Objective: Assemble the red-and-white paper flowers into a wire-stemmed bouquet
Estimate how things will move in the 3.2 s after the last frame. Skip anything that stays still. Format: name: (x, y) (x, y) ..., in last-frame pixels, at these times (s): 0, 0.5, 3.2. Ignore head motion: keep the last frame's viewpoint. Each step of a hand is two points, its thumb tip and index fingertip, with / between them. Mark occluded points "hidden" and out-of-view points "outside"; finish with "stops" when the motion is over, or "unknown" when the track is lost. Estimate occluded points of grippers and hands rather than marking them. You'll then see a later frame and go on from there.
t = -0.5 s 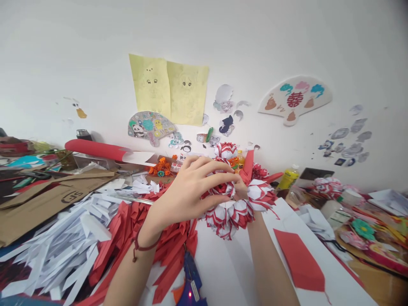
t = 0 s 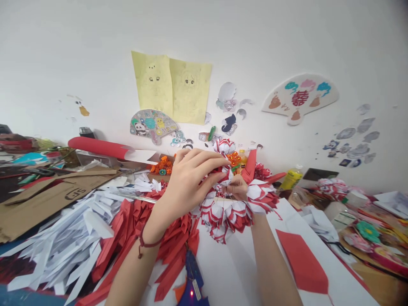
red-and-white paper flower bouquet: (232, 197) (220, 164) (246, 196)
left hand: (224, 172)/(229, 165) (231, 180)/(221, 161) (240, 210)/(221, 181)

